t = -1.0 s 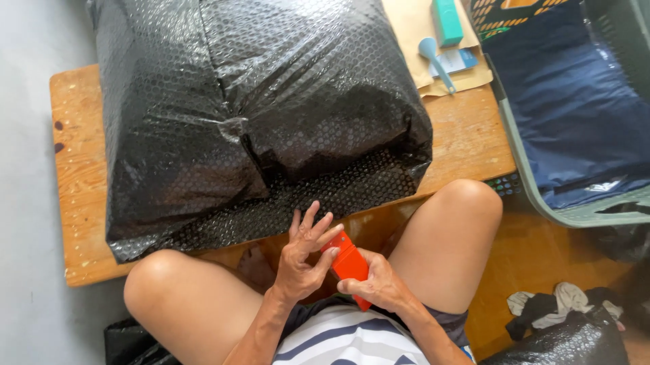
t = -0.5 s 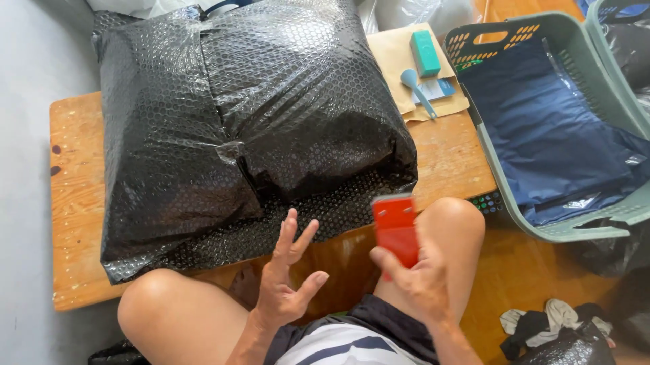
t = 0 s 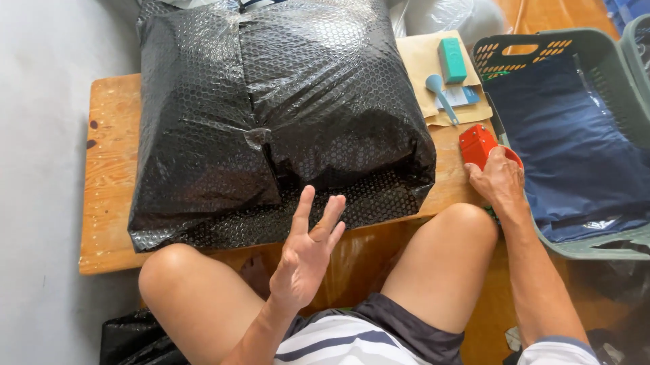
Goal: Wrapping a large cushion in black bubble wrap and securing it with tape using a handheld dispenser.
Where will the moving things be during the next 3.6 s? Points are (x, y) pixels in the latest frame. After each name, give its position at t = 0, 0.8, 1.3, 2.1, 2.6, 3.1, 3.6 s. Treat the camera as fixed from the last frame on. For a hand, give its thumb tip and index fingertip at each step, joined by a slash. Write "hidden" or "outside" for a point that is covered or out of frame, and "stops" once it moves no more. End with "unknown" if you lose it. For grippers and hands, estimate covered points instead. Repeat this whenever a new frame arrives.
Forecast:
red tape dispenser: (483, 152) (477, 164) stops
strip of clear tape: (321, 232) (341, 242) (355, 235) (436, 237) (451, 221) hidden hidden
left hand: (290, 252)/(310, 188) (313, 257)/(334, 198) (345, 275)/(340, 207) (392, 275)/(377, 207) (362, 229)/(353, 189) (307, 198)/(301, 179) (290, 161)/(297, 166)
right hand: (468, 165)/(493, 159) (397, 205)/(393, 195) (368, 227)/(374, 221) (451, 234)/(470, 226) (460, 209)/(478, 211) (457, 213)/(491, 215) (314, 228)/(312, 215)

